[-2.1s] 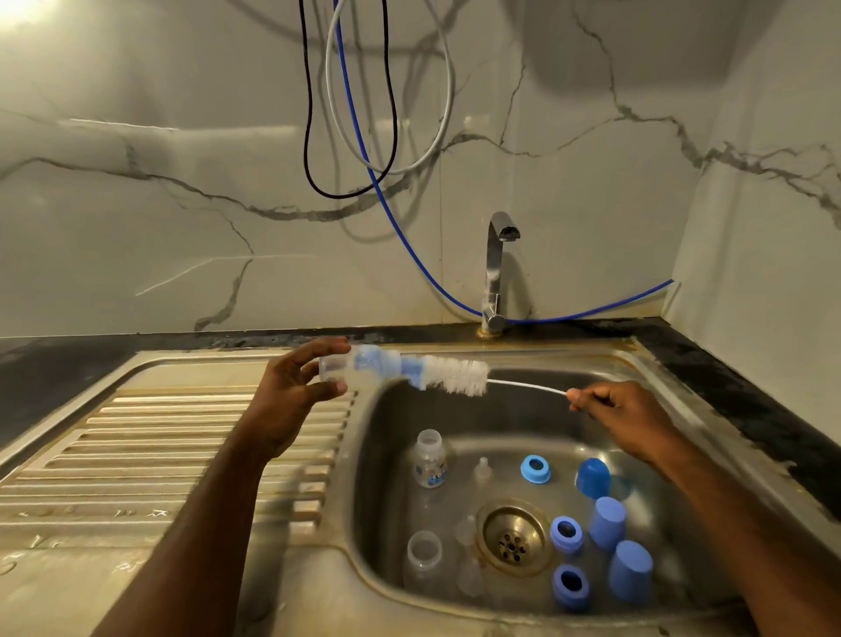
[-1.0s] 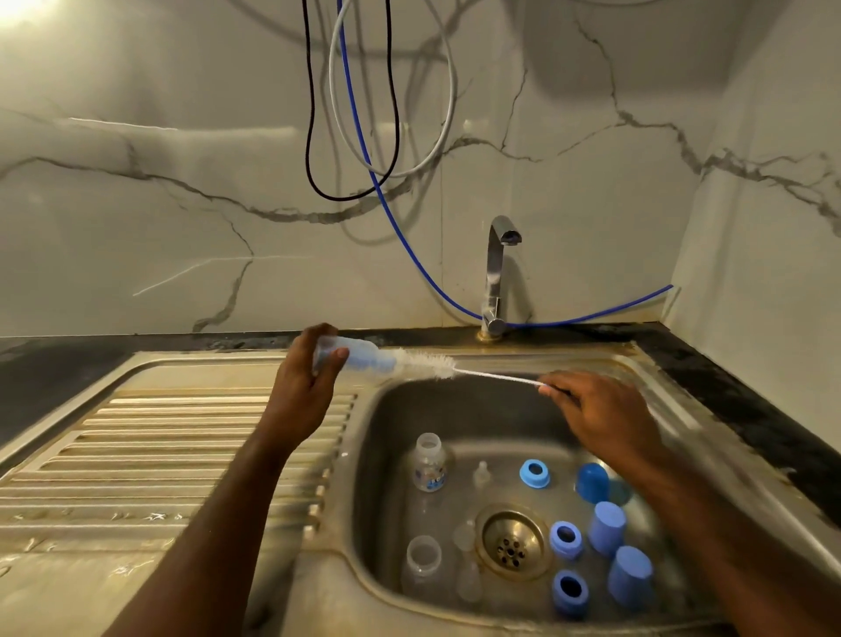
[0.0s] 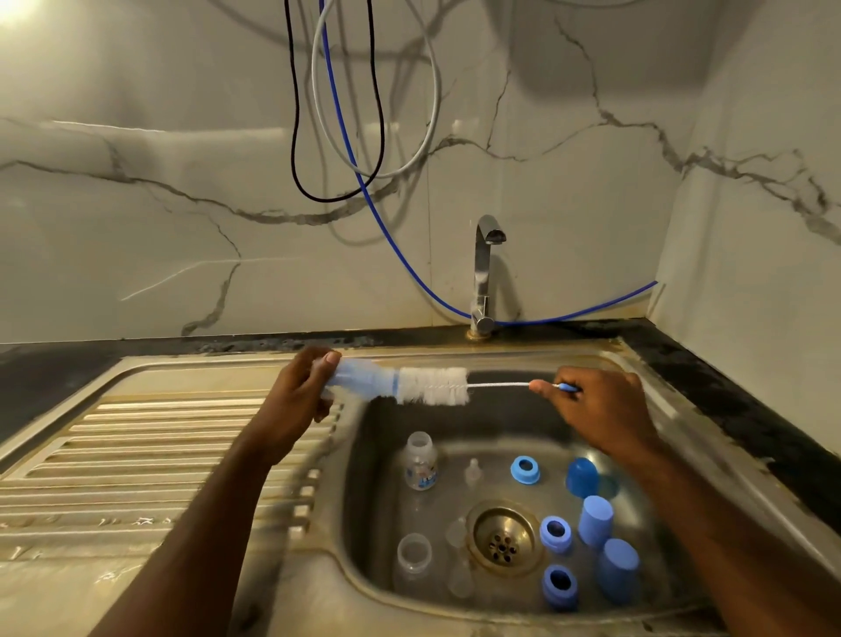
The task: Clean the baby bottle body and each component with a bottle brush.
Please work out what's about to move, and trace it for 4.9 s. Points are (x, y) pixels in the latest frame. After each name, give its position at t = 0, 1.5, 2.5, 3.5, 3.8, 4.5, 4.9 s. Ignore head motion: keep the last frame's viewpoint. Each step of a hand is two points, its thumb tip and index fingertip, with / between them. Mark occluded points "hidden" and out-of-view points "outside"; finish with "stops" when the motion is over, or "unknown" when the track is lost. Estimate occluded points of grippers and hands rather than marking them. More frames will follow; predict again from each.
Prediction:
blue and white bottle brush: (448, 385) (417, 360) (420, 364) (432, 368) (436, 364) (424, 359) (424, 357)
clear baby bottle: (352, 378) (388, 381) (354, 368) (380, 380) (380, 373) (381, 366) (393, 372)
left hand: (333, 354)/(342, 362) (396, 380)/(382, 373) (359, 369)/(351, 360) (393, 378)/(380, 362) (370, 367)/(377, 368) (369, 358)/(397, 370) (376, 362)/(401, 370)
right hand: (534, 385)/(568, 408) (502, 414)/(505, 432) (497, 412)/(515, 437) (505, 419)/(527, 443) (509, 415)/(528, 439) (490, 417)/(506, 444) (492, 415)/(508, 442)

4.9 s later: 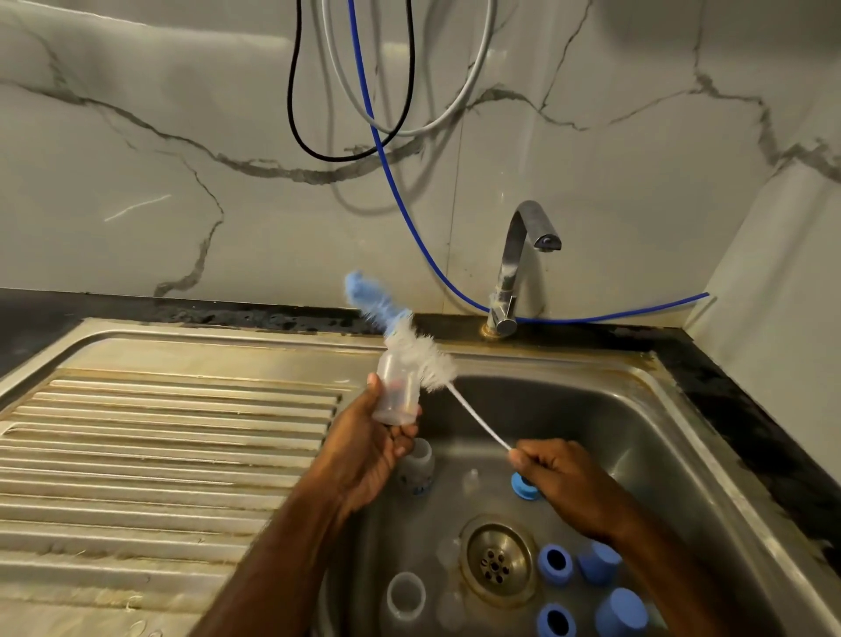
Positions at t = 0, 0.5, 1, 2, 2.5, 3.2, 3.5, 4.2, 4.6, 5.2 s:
blue and white bottle brush: (435, 368) (434, 362) (415, 395) (436, 373) (420, 385) (421, 383) (415, 389) (434, 389) (423, 387) (416, 384)
clear baby bottle: (398, 385) (410, 390) (406, 386) (409, 399) (397, 399) (398, 402) (396, 401) (399, 394) (377, 394) (398, 395)
left hand: (379, 374)/(407, 381) (386, 380)/(419, 388) (390, 385)/(416, 389) (398, 388)/(418, 383) (383, 370)/(415, 375) (391, 381)/(414, 377) (371, 381)/(413, 380) (403, 389)/(406, 377) (377, 373)/(394, 371) (386, 391)/(396, 377)
right hand: (509, 448)/(525, 484) (505, 440)/(519, 477) (504, 452)/(521, 491) (514, 445)/(536, 486) (502, 460)/(530, 502) (497, 455)/(528, 504) (499, 459)/(526, 504) (513, 461)/(543, 504) (502, 457)/(528, 497) (495, 453)/(526, 498)

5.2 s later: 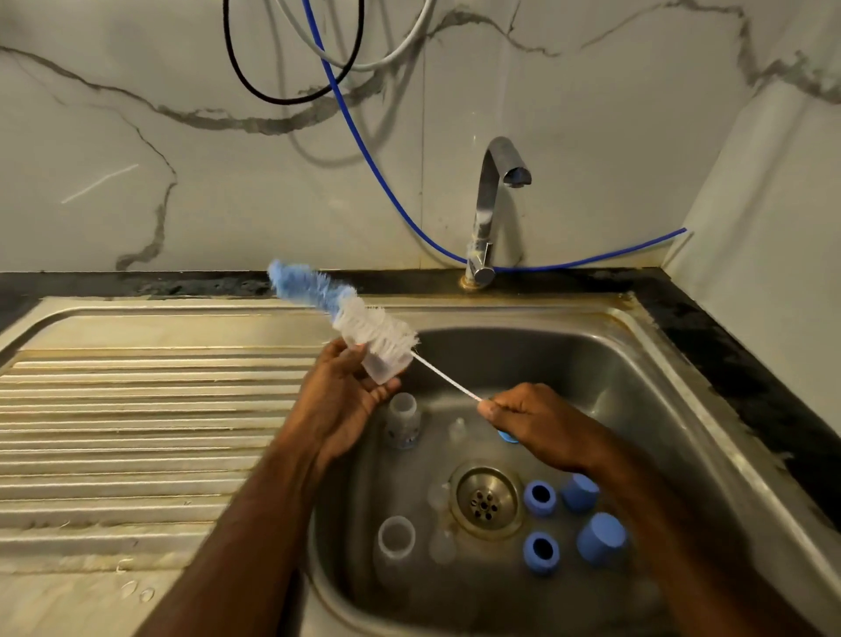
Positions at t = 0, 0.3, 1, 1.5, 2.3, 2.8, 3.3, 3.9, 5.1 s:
blue and white bottle brush: (393, 338) (380, 326) (393, 308) (412, 309) (436, 304) (449, 327) (453, 325) (454, 323) (431, 313)
clear baby bottle: (377, 351) (405, 355) (376, 330) (370, 330) (397, 376) (412, 462) (395, 471) hidden (399, 484)
clear silicone bottle nipple: (439, 495) (439, 495) (439, 495) (439, 495) (439, 495) (439, 495) (439, 495) (439, 495) (383, 347)
left hand: (364, 347)/(374, 333) (396, 354)/(395, 335) (351, 329)/(387, 334) (345, 327)/(378, 334) (419, 392)/(396, 346) (411, 501)/(426, 435) (390, 500)/(417, 440) (448, 487)/(439, 441) (377, 362)/(379, 335)
right hand: (476, 398)/(507, 438) (455, 396)/(485, 437) (460, 393)/(481, 433) (479, 387)/(506, 426) (499, 379)/(521, 416) (511, 394)/(534, 432) (515, 393)/(538, 429) (517, 390)/(536, 425) (500, 384)/(517, 422)

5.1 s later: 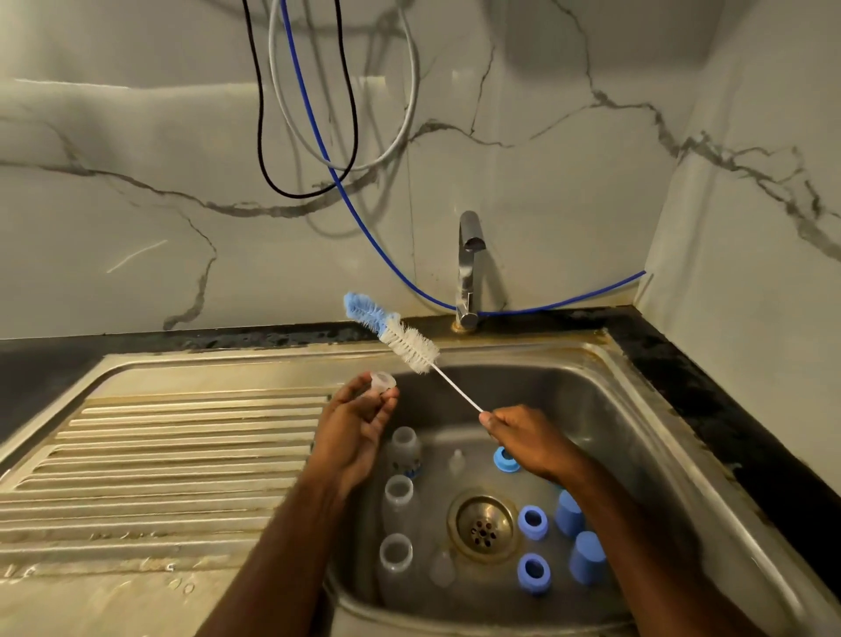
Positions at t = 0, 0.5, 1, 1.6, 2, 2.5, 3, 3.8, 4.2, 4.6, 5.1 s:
blue and white bottle brush: (420, 353) (393, 349) (391, 351) (396, 357) (388, 359) (394, 365) (387, 370) (398, 358) (394, 362) (393, 371) (398, 361)
clear silicone bottle nipple: (381, 384) (400, 379) (392, 371) (384, 371) (378, 371) (382, 376) (381, 382) (387, 372) (389, 377) (389, 383) (387, 374)
left hand: (375, 395)/(377, 373) (401, 389)/(395, 376) (385, 379)/(392, 372) (382, 376)/(385, 368) (379, 375)/(372, 365) (385, 382)/(380, 371) (373, 373)/(387, 379) (392, 377)/(385, 362) (382, 371)/(392, 372) (379, 376)/(393, 380) (395, 378)/(385, 361)
right hand: (482, 412)/(497, 444) (455, 414)/(465, 446) (450, 418)/(459, 450) (460, 420)/(480, 451) (435, 434)/(452, 466) (442, 437)/(464, 471) (445, 433)/(463, 466) (444, 434)/(466, 467) (440, 434)/(460, 473) (443, 438)/(461, 470) (436, 439)/(456, 473)

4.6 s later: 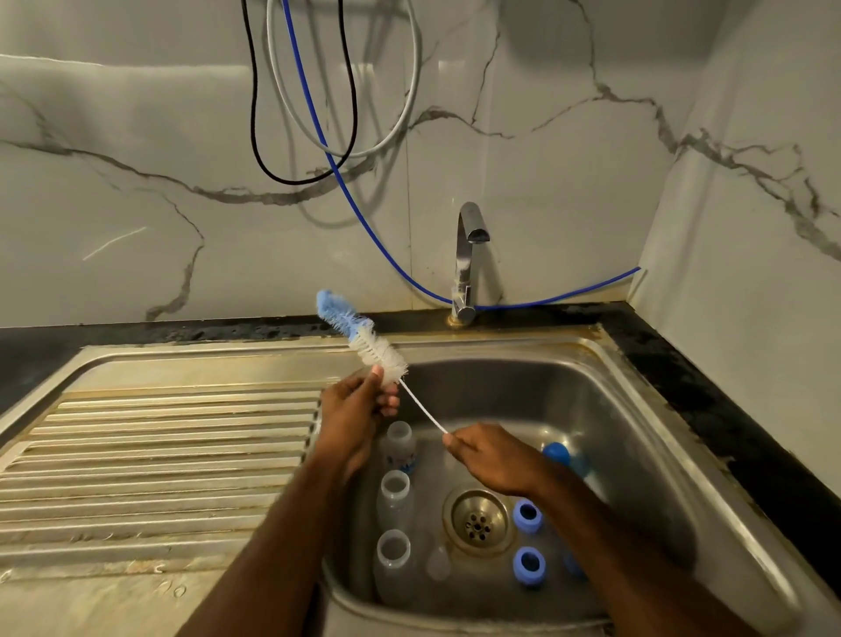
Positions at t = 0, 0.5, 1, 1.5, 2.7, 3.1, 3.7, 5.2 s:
blue and white bottle brush: (390, 365) (396, 355) (395, 349) (392, 348) (387, 353) (395, 351) (396, 346) (396, 365)
clear silicone bottle nipple: (386, 377) (385, 368) (370, 371) (371, 364) (376, 371) (389, 377) (385, 369) (373, 375)
left hand: (377, 370)/(390, 374) (394, 372)/(383, 354) (377, 373)/(376, 364) (374, 373)/(371, 355) (379, 373)/(370, 361) (390, 376)/(393, 367) (382, 371)/(387, 363) (375, 378)/(375, 367)
right hand: (442, 434)/(459, 465) (435, 434)/(456, 469) (442, 413)/(455, 448) (441, 416)/(454, 449) (443, 417)/(465, 451) (451, 414)/(474, 449) (442, 416)/(457, 450) (454, 428)/(480, 458)

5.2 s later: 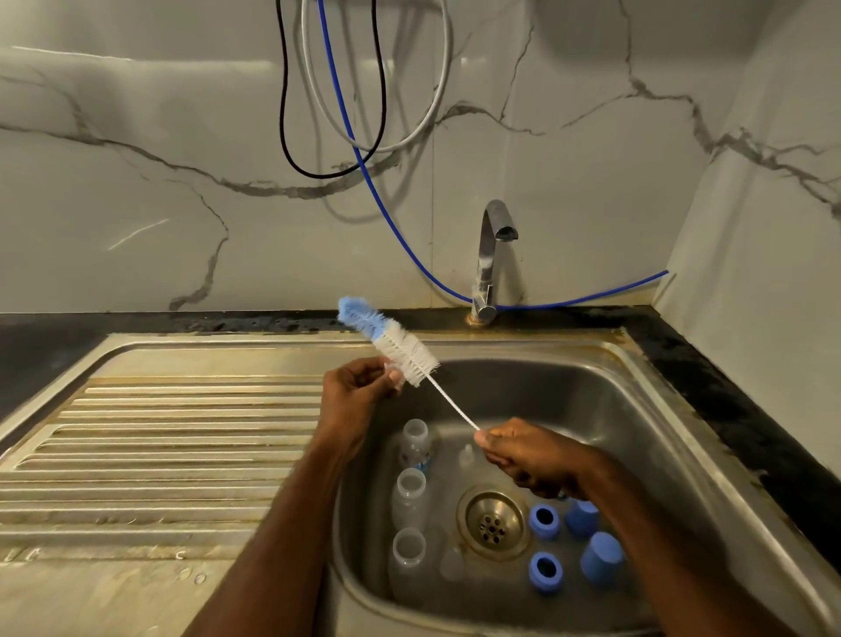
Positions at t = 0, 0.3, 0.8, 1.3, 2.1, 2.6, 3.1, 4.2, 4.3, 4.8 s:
blue and white bottle brush: (418, 363) (412, 360) (414, 367) (414, 358) (404, 350) (451, 347) (463, 349) (479, 352) (479, 351) (472, 345)
clear silicone bottle nipple: (393, 372) (403, 387) (379, 367) (392, 372) (423, 372) (415, 385) (467, 468) hidden hidden (469, 508)
periwinkle blue bottle screw ring: (544, 520) (544, 520) (544, 520) (544, 520) (544, 520) (544, 520) (544, 520) (544, 520) (547, 520) (466, 398)
left hand: (395, 375)/(395, 363) (402, 386)/(408, 382) (380, 368)/(381, 360) (390, 371)/(395, 365) (426, 376)/(426, 369) (416, 383)/(417, 372) (460, 473)/(470, 457) (532, 520)/(546, 489) (536, 530)/(550, 502) (467, 397)/(470, 395)
right hand: (474, 428)/(501, 460) (473, 423)/(493, 456) (475, 424)/(498, 458) (476, 419)/(502, 451) (455, 417)/(472, 450) (502, 411)/(524, 441) (513, 410)/(534, 441) (529, 408)/(548, 440) (527, 407)/(548, 439) (521, 400)/(529, 434)

